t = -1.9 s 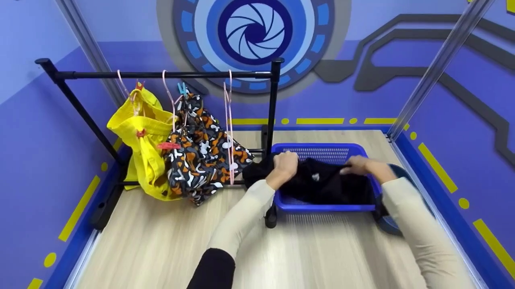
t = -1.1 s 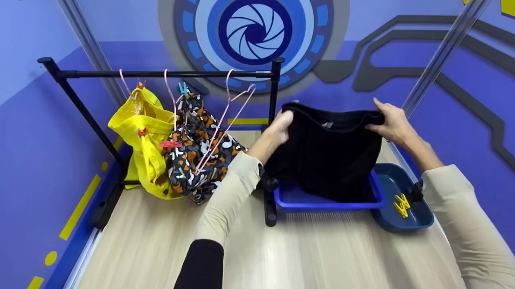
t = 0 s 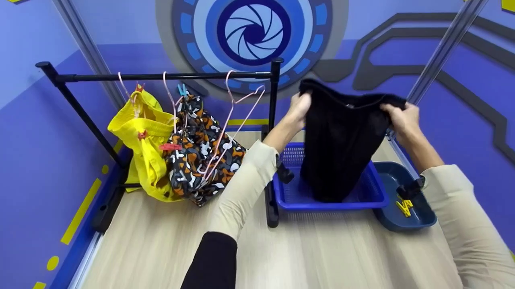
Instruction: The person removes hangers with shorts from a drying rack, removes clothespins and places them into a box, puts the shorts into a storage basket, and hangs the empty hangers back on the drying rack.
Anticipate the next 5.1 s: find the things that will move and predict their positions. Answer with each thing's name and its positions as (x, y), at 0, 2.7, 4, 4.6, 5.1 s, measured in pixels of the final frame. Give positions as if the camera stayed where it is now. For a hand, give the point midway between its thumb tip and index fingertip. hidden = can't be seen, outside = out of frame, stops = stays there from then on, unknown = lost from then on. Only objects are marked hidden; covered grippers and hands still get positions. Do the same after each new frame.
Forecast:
black shorts: (342, 140) (313, 181) (321, 181) stops
camouflage shorts: (201, 156) (201, 156) (195, 149) (200, 145) (195, 153)
pink wire hanger: (175, 109) (175, 109) (175, 109) (176, 109) (187, 111)
red clothespin: (171, 147) (171, 147) (171, 147) (172, 147) (191, 145)
left hand: (317, 96) (270, 150) (158, 79) stops
right hand: (383, 109) (323, 177) (191, 152) (183, 157) (201, 157)

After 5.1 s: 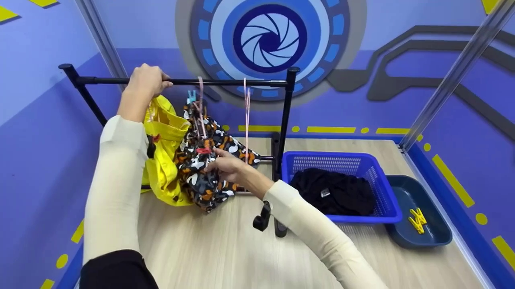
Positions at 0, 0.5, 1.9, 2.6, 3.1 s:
camouflage shorts: (209, 161) (214, 167) (303, 180) (358, 172) (384, 158)
pink wire hanger: (200, 116) (216, 109) (271, 121) (372, 93) (425, 75)
red clothespin: (203, 150) (212, 143) (336, 118) (435, 82) (493, 56)
light blue clothespin: (192, 97) (219, 99) (221, 123) (301, 111) (354, 100)
left hand: (174, 84) (173, 84) (193, 104) (288, 134) (340, 127)
right hand: (212, 163) (215, 156) (333, 137) (427, 100) (477, 65)

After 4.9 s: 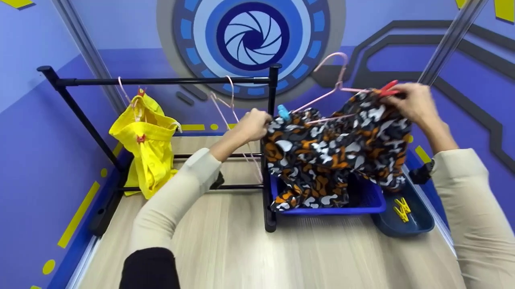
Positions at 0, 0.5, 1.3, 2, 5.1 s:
camouflage shorts: (334, 153) (321, 165) (319, 180) stops
pink wire hanger: (336, 100) (315, 124) (309, 158) (307, 159) (303, 160)
red clothespin: (389, 89) (357, 121) (349, 142) (342, 158) hidden
light blue clothespin: (284, 113) (267, 127) (270, 166) stops
left hand: (270, 130) (253, 139) (262, 174) (263, 178) (259, 176)
right hand: (387, 100) (356, 131) unknown

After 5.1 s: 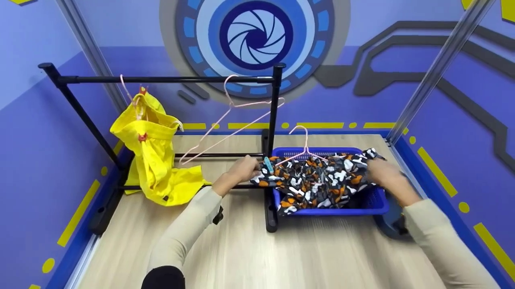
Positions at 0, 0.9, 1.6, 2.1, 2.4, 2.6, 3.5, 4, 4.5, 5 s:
camouflage shorts: (322, 181) (331, 178) (333, 178) (335, 177) (335, 178) (335, 178) (323, 180) stops
light blue clothespin: (269, 165) (272, 164) (272, 163) (269, 160) (274, 160) (275, 156) (389, 138) (402, 187) (400, 203) (398, 219)
right hand: (361, 178) (270, 167) (272, 166) (274, 160) (276, 156) (276, 157) (392, 139) (402, 194) (403, 219) unknown

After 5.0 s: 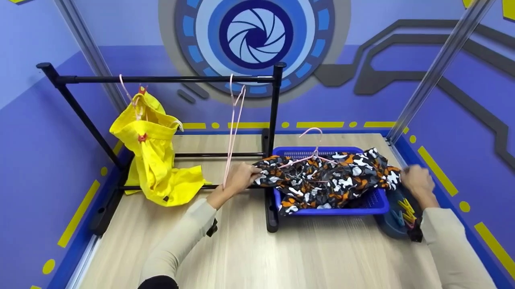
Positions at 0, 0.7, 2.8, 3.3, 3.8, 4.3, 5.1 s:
pink wire hanger: (315, 165) (315, 165) (314, 142) (324, 118) (339, 120) (323, 134) (345, 150)
left hand: (265, 176) (264, 178) (272, 167) (275, 155) (284, 151) (279, 157) (292, 156)

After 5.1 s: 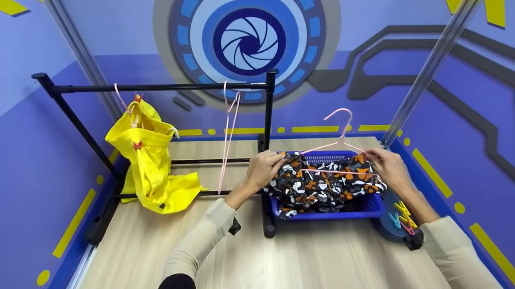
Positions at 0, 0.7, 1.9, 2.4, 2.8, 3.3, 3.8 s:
camouflage shorts: (322, 183) (319, 179) (310, 184) stops
pink wire hanger: (340, 154) (361, 148) (329, 170) (295, 161) (262, 141) (242, 138) (228, 138)
left hand: (288, 161) (288, 153) (231, 114) (178, 89) stops
right hand: (367, 157) (378, 159) (345, 178) (301, 167) (262, 147) (243, 151) (229, 152)

